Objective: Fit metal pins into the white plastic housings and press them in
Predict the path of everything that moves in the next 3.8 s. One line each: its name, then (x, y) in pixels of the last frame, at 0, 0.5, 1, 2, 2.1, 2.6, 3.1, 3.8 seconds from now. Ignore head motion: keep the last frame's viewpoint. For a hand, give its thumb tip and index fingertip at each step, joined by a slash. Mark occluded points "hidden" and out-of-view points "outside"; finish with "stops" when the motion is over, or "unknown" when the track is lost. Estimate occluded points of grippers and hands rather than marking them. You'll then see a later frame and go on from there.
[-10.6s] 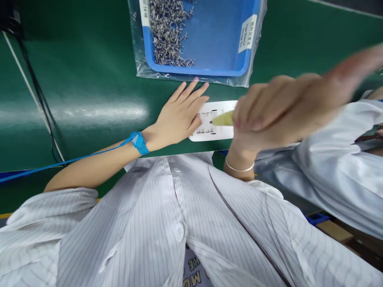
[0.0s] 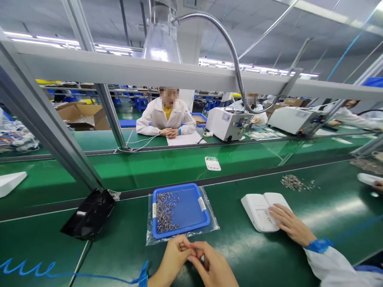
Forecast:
white plastic housing: (259, 212) (259, 212) (259, 212) (255, 213) (256, 211) (220, 285) (209, 273) (209, 282)
right hand: (193, 255)/(190, 247) (198, 255)/(196, 255) (201, 257)/(201, 263) (259, 235)/(262, 227) (256, 233)/(258, 228) outside (213, 281)/(216, 283) outside

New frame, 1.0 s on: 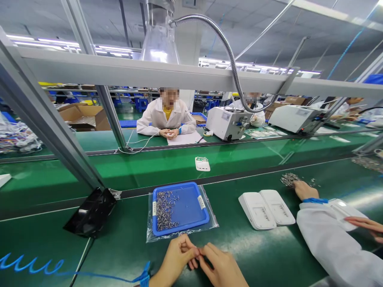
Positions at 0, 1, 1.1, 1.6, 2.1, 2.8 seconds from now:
white plastic housing: (257, 210) (255, 211) (255, 210) (219, 281) (208, 269) (208, 278)
left hand: (201, 248)/(193, 250) (212, 281)/(213, 279) (213, 281)/(213, 280) (196, 286)/(211, 256) outside/(211, 252) outside/(215, 261)
right hand: (200, 254)/(200, 261) (258, 233)/(261, 225) (256, 231)/(257, 226) outside (212, 277)/(216, 279) outside

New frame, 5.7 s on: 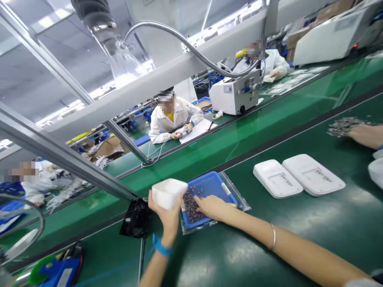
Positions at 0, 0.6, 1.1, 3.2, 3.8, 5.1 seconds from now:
white plastic housing: (169, 193) (149, 181) (146, 176) (77, 214) stops
white plastic housing: (277, 179) (277, 179) (277, 179) (277, 179) (271, 181) (241, 258)
left hand: (181, 195)/(170, 185) (170, 178)/(158, 176) (172, 177)/(162, 173) (178, 177)/(176, 173) (190, 202)/(192, 196) (225, 243)/(229, 233)
right hand: (198, 212)/(196, 203) (199, 211)/(199, 210) (199, 213)/(201, 210) (212, 215)/(207, 208) (292, 197)/(278, 188) (250, 260)/(237, 253)

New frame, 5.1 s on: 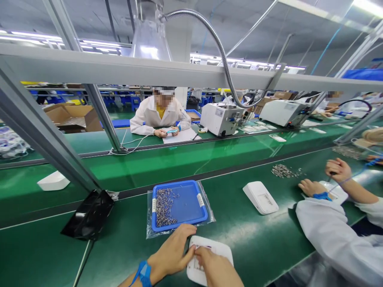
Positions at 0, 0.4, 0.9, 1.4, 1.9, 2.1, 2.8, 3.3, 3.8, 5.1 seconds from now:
white plastic housing: (209, 260) (199, 256) (202, 261) (209, 255) (212, 259) (211, 259) (211, 257) (215, 260) (214, 259) (210, 256)
yellow-handled pressing tool: hidden hidden hidden hidden hidden outside (240, 283) (241, 285) (242, 286) (221, 247)
left hand: (191, 246)/(197, 236) (186, 241)/(197, 234) outside/(204, 235) (204, 284)/(205, 234) (205, 286)/(204, 233) outside/(205, 236) (168, 153)/(168, 150) (199, 245)/(207, 231) (200, 249)/(205, 231) (209, 263)/(205, 229)
right hand: (207, 262)/(195, 256) (198, 254)/(189, 252) (204, 254)/(200, 258) (203, 253)/(198, 253) (204, 251)/(201, 256) (203, 250)/(200, 256) (202, 249)/(199, 252) (203, 251)/(197, 247) (207, 251)/(200, 249) (199, 228)/(206, 249)

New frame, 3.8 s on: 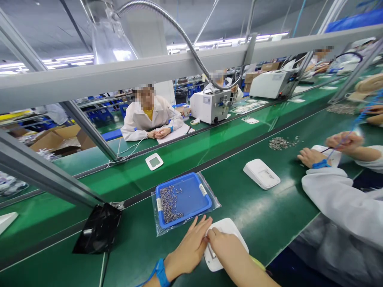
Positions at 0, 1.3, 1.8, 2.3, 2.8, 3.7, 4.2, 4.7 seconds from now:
white plastic housing: (225, 243) (223, 242) (224, 240) (224, 239) (223, 243) (227, 241) (224, 241) (137, 169)
yellow-handled pressing tool: (257, 262) (226, 231) (225, 230) (224, 229) (223, 228) hidden hidden (220, 209)
left hand: (210, 237)/(213, 220) (221, 248)/(213, 217) (217, 252)/(217, 220) (218, 251)/(217, 220) (212, 241)/(215, 220) (216, 245)/(217, 220) (247, 280)/(229, 221) (150, 162)/(143, 159)
right hand: (218, 238)/(211, 237) (202, 218)/(213, 237) (212, 238)/(217, 240) (211, 237)/(217, 240) (227, 212)/(217, 192) unknown

